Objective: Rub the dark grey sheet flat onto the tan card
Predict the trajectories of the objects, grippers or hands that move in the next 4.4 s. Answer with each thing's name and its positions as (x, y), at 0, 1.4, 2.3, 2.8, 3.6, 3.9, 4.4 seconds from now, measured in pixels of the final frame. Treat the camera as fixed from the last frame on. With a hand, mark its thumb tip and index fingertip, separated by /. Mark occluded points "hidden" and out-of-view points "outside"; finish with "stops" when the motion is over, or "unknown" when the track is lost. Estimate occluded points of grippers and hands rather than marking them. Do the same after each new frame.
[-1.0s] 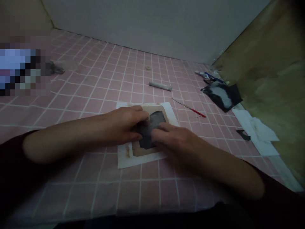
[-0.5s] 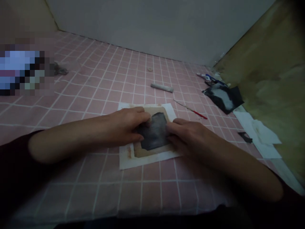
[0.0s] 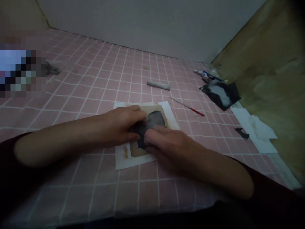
small metal ring: hidden hidden hidden hidden (146, 125) (150, 130) (154, 130)
left hand: (139, 134)/(142, 129) (138, 135)/(142, 129) (139, 134)/(142, 129) (138, 136)/(143, 128) (141, 136)/(152, 131) (139, 137)/(147, 130) (140, 138)/(144, 130)
right hand: (160, 144)/(158, 148) (162, 138)/(162, 142) (164, 144)/(158, 151) (166, 132)/(167, 135) (146, 124)/(142, 122) (150, 130)/(151, 127) (155, 130)/(157, 128)

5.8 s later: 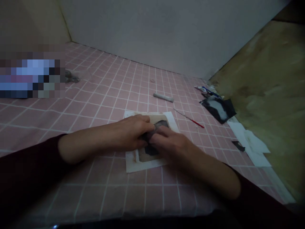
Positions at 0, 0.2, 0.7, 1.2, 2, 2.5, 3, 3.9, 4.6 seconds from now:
right hand: (161, 143)/(158, 149) (162, 143)/(162, 148) (161, 146)/(158, 151) (162, 144)/(163, 149) (164, 144)/(162, 148) (158, 146)/(157, 151) (160, 144)/(157, 149) (162, 142)/(159, 146) (164, 141)/(162, 144)

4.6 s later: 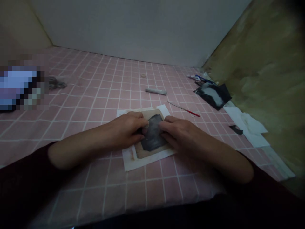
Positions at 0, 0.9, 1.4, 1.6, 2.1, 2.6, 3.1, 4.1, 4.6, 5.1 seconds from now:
right hand: (159, 135)/(157, 138) (151, 140)/(152, 146) (155, 136)/(156, 141) (150, 140)/(149, 147) (154, 137)/(154, 141) (155, 136)/(155, 141) (149, 141)/(148, 145) (155, 139)/(155, 145) (154, 139)/(153, 143) (155, 133)/(155, 137)

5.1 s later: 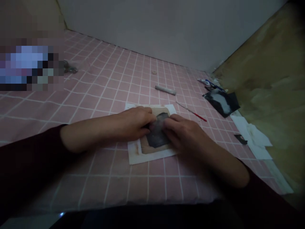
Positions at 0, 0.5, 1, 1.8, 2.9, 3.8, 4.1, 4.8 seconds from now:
right hand: (162, 131)/(161, 134) (158, 134)/(155, 140) (161, 131)/(160, 135) (163, 130)/(162, 134) (163, 130)/(159, 132) (157, 134)/(154, 138) (158, 131)/(155, 136) (160, 131)/(156, 134)

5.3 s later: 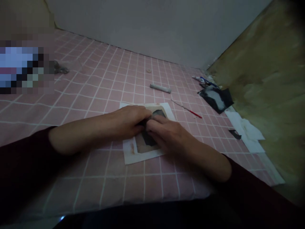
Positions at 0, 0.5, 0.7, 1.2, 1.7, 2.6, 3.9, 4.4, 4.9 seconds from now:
left hand: (145, 126)/(147, 127) (144, 128)/(145, 128) (144, 126)/(145, 127) (143, 128)/(145, 127) (144, 127)/(145, 126) (142, 127)/(143, 125) stops
right hand: (156, 131)/(153, 136) (158, 128)/(156, 132) (153, 133)/(151, 139) (158, 126)/(159, 129) (154, 129)/(152, 134) (153, 131)/(151, 137) (159, 125)/(156, 128) (155, 129)/(153, 135) (164, 124)/(163, 128)

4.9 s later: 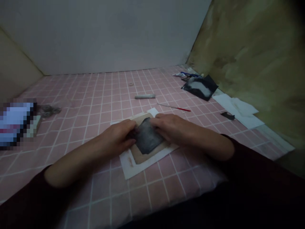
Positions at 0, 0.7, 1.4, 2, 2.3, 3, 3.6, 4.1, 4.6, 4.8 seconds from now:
small metal ring: hidden (155, 120) (152, 120) (149, 125) (147, 126) (147, 123) (160, 124) (162, 130) (163, 129) (162, 126)
left hand: (134, 140)/(135, 135) (137, 139)/(137, 139) (139, 140)/(137, 140) (144, 141)/(138, 139) (145, 141)/(139, 139) (137, 134)/(136, 137) (134, 136)/(137, 136) stops
right hand: (153, 130)/(152, 134) (153, 117)/(152, 117) (150, 123)/(148, 116) (150, 127)/(146, 124) (149, 129)/(146, 126) (148, 125)/(146, 124) (161, 125)/(161, 126) (163, 131)/(164, 131) (165, 129)/(164, 131) (161, 127)/(161, 127)

